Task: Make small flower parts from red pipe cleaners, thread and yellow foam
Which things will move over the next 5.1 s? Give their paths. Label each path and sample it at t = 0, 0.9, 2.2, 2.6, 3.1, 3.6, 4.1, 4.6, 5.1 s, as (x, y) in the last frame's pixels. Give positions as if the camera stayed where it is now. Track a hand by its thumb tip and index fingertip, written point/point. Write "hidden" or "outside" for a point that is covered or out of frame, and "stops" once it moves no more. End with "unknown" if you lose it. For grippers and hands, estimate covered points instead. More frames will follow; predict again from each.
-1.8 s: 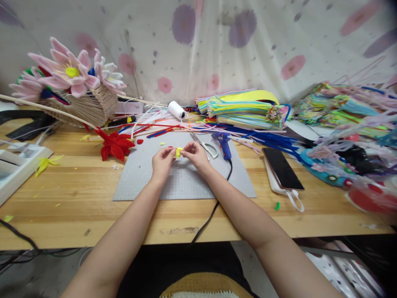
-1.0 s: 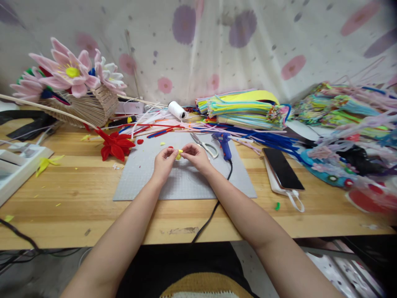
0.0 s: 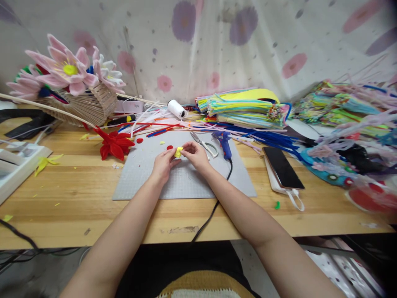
larger yellow foam piece: (178, 152) (181, 150) (178, 152) (180, 152) (172, 148) (162, 144) (157, 142) stops
white-handled scissors: (207, 147) (207, 147) (207, 147) (207, 147) (197, 139) (200, 145) (191, 139) (187, 149) (190, 150)
left hand: (177, 149)/(177, 150) (182, 152)/(181, 146) (183, 154)/(181, 147) (181, 150)/(180, 148) (170, 148)/(170, 146) (159, 146)/(159, 143) (154, 144)/(153, 143) stops
right hand: (179, 151)/(183, 148) (181, 149)/(187, 146) (181, 149)/(181, 149) (181, 149)/(182, 149) (196, 146)/(195, 141) (203, 150)/(205, 145) (193, 142)/(188, 143) (191, 148)/(185, 149) (201, 139)/(185, 156)

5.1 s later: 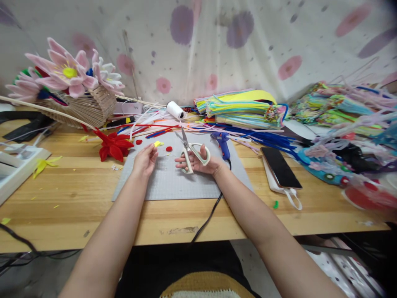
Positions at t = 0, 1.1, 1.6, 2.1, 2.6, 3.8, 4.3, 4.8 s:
larger yellow foam piece: (157, 144) (163, 146) (164, 143) (162, 145) (151, 150) (156, 148) (150, 149) (149, 149)
white-handled scissors: (189, 151) (184, 157) (183, 155) (193, 141) (179, 139) (182, 135) stops
left hand: (153, 145)/(153, 144) (160, 147)/(160, 145) (162, 145)/(159, 144) (160, 147)/(155, 145) (151, 149)/(146, 146) (153, 146)/(150, 145) (147, 149)/(145, 149) (145, 148)/(145, 149)
right hand: (199, 140)/(184, 157) (194, 144)/(179, 166) (189, 145)/(179, 163) (188, 147)/(192, 147) (183, 143)/(185, 140) (192, 148)/(186, 147) stops

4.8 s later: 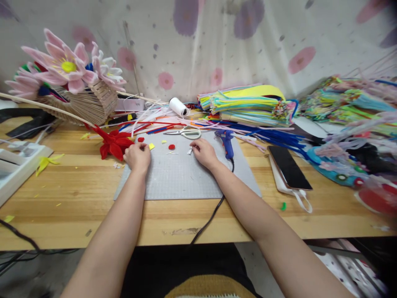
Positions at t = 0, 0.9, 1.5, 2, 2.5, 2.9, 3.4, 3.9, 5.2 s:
left hand: (148, 146)/(147, 147) (146, 143)/(145, 145) (171, 153)/(170, 153) (175, 150)/(173, 151) (178, 145)/(176, 148) (177, 146)/(172, 145) (181, 153)/(172, 137) (180, 153)/(174, 140) (189, 155)/(187, 149)
right hand: (194, 147)/(189, 147) (194, 146)/(190, 145) (192, 146)/(189, 142) (183, 152)/(182, 152) (178, 149)/(180, 151) (176, 154)/(178, 153) (181, 150)/(178, 150) (181, 150)/(179, 151) (200, 145)/(196, 141)

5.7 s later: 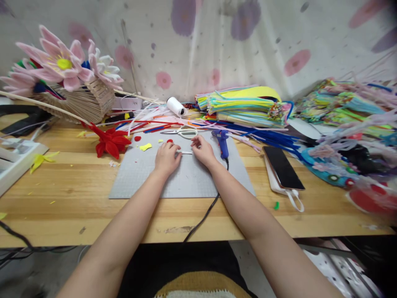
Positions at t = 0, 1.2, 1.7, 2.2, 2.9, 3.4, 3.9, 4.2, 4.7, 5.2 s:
blue hot glue gun: (222, 141) (222, 141) (222, 141) (222, 141) (222, 141) (222, 141) (222, 141) (221, 138) (201, 149) (197, 150)
left hand: (181, 153)/(181, 150) (181, 151)/(181, 146) (177, 149)/(178, 150) (168, 147)/(169, 148) (173, 153)/(171, 141) (174, 154)/(175, 154) (170, 154)/(171, 155) stops
right hand: (195, 148)/(191, 141) (189, 149)/(188, 144) (189, 149)/(188, 145) (196, 146)/(189, 142) (180, 151)/(177, 143) (179, 152)/(176, 148) (224, 156)/(230, 158) (214, 142)/(217, 143) (196, 157)/(199, 159) (192, 158)/(193, 157)

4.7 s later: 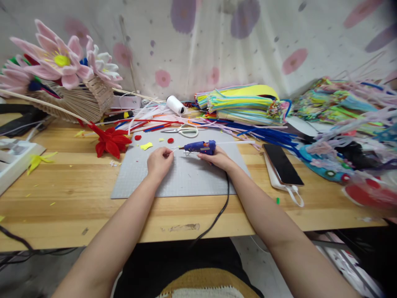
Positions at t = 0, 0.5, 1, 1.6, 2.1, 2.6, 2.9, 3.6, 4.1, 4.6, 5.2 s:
blue hot glue gun: (203, 147) (199, 149) (198, 148) (200, 148) (203, 145) (222, 135) (221, 137) stops
tiny yellow foam bit: (161, 140) (161, 140) (161, 140) (161, 140) (161, 140) (161, 140) (161, 140) (163, 140) (164, 140) (178, 151) (180, 152)
short white thread strand: (176, 150) (175, 151) (175, 151) (176, 150) (177, 148) (163, 142) (140, 136) (128, 133) (143, 137) (174, 151) (176, 153)
left hand: (172, 153)/(172, 155) (172, 153)/(173, 155) (172, 152)/(173, 154) (172, 152)/(173, 154) (175, 151)/(175, 153) (161, 144)/(161, 145) (138, 137)/(137, 138) (128, 137)/(128, 138) (141, 138)/(141, 139) (172, 152)/(172, 153) (174, 153)/(174, 155)
right hand: (198, 155)/(201, 157) (194, 156)/(194, 155) (193, 157)/(193, 154) (194, 156)/(194, 153) (197, 153)/(198, 152) (215, 140)/(220, 140) (220, 146)/(227, 143) (163, 142)/(159, 139) (165, 137)/(164, 131) (179, 150)/(184, 142) (182, 152)/(183, 143)

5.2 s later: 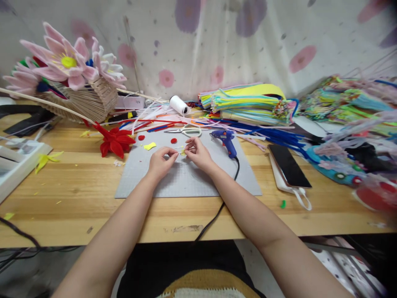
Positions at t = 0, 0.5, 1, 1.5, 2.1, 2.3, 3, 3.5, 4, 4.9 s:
tiny yellow foam bit: (183, 152) (182, 154) (181, 155) (181, 155) (180, 155) (180, 155) (179, 153) (179, 154) (179, 155) (178, 159)
right hand: (185, 152)/(186, 144) (185, 152)/(185, 138) (184, 153)/(184, 136) (183, 154)/(185, 137) (182, 153)/(185, 138) (182, 154)/(185, 138) (179, 154)/(184, 138) (180, 154)/(184, 138) (181, 153)/(185, 139) (179, 157)/(179, 142)

